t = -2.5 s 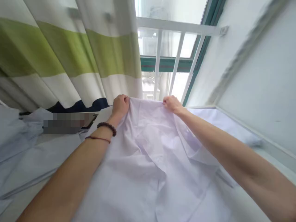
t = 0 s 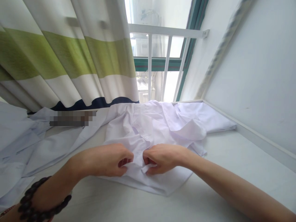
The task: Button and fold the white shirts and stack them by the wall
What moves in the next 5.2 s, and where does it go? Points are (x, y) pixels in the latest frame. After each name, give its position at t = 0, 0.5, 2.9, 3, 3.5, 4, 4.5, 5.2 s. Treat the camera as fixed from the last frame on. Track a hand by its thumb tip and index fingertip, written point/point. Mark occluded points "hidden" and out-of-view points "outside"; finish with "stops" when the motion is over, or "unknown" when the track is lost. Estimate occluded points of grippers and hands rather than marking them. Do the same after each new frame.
white button-up shirt: (149, 141) (147, 144) (146, 150) (146, 150) (150, 144) (149, 144) (148, 144) (142, 145)
left hand: (122, 169)/(121, 172) (133, 175)/(130, 184) (124, 188)/(130, 159) (129, 191)/(141, 156) (142, 161)/(153, 158) unknown
right hand: (150, 176)/(150, 167) (156, 148)/(162, 147) (166, 163)/(159, 159) (170, 148)/(163, 144) (187, 117)/(181, 115) (203, 94)/(201, 91) (203, 118)/(196, 116) (173, 117)/(172, 116)

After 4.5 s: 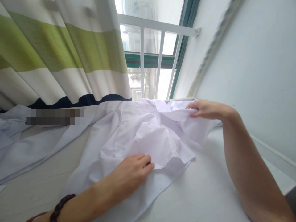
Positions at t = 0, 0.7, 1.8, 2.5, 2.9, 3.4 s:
white button-up shirt: (139, 143) (132, 145) (132, 145) (134, 147) (135, 146) (137, 151)
left hand: (146, 171)/(151, 173) (169, 195)/(172, 172) (170, 187)/(158, 194) (169, 186)/(163, 181) (159, 194)/(159, 170) (139, 138)/(142, 130)
right hand: (193, 115)/(187, 114) (165, 115)/(164, 114) (164, 127)/(162, 115) (170, 130)/(167, 123) (172, 138)/(169, 143) (160, 116)/(159, 115)

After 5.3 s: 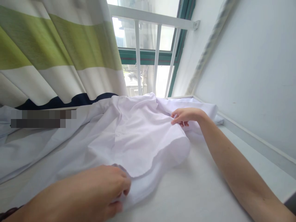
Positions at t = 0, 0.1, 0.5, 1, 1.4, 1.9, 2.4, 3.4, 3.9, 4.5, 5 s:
white button-up shirt: (129, 142) (129, 142) (127, 142) (128, 143) (127, 144) (128, 145) (129, 143) (126, 147) (123, 150) (121, 153) (120, 154)
right hand: (172, 125)/(172, 123) (173, 129)/(173, 126) (178, 128)/(177, 128) (169, 124)/(171, 125) (172, 127)/(172, 125) (173, 127)/(173, 126) (153, 120)/(155, 114) (148, 120)/(152, 112) (149, 121)/(152, 115) (138, 214)/(147, 185) (146, 204)/(145, 197)

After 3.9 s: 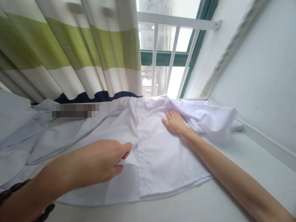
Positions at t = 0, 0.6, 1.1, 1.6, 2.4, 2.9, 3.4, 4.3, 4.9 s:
white button-up shirt: (140, 143) (139, 144) (140, 145) (140, 145) (141, 147) (137, 146) (138, 151) (142, 148) (145, 149)
left hand: (116, 165)/(119, 165) (131, 203)/(126, 186) (128, 183)/(123, 191) (137, 194)/(131, 203) (122, 179)/(122, 168) (106, 152)/(120, 134) (124, 138)/(126, 134) (135, 115)/(134, 110) (137, 124)/(137, 116)
right hand: (163, 119)/(166, 114) (156, 197)/(162, 176) (163, 190)/(162, 184) (176, 181)/(178, 175) (153, 182)/(155, 180) (141, 164)/(133, 155) (144, 167)/(137, 164) (145, 120)/(147, 115) (145, 124)/(150, 115)

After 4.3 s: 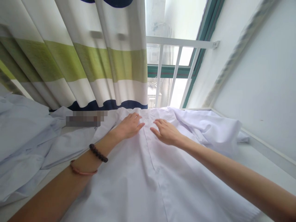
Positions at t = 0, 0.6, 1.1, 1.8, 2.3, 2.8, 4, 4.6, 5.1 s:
white button-up shirt: (148, 157) (150, 158) (150, 158) (150, 160) (149, 159) (150, 160) (152, 161) (151, 161) (154, 160)
left hand: (142, 124)/(141, 119) (143, 133)/(143, 125) (149, 127)/(147, 121) unknown
right hand: (151, 130)/(153, 124) (151, 133)/(156, 124) (151, 127)/(155, 120) (153, 132)/(157, 124) (152, 129)/(156, 122) (160, 126)/(164, 120) (154, 132)/(156, 124) (213, 118)/(216, 110) (186, 107)/(184, 100)

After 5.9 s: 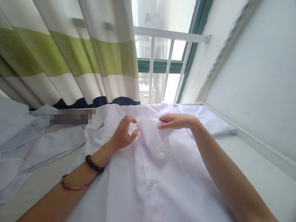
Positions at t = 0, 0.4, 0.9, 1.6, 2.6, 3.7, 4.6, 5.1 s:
left hand: (136, 130)/(137, 124) (149, 139)/(146, 133) (141, 121)/(139, 121) (143, 126)/(141, 119) (146, 129)/(143, 126) (148, 130)/(146, 133) (149, 134)/(147, 142) (146, 132)/(146, 137)
right hand: (159, 129)/(167, 127) (150, 112)/(150, 116) (149, 118)/(150, 110) (150, 129)/(151, 129) (149, 130)/(152, 118) (150, 124)/(152, 126) (147, 132)/(147, 131) (150, 132)/(150, 132)

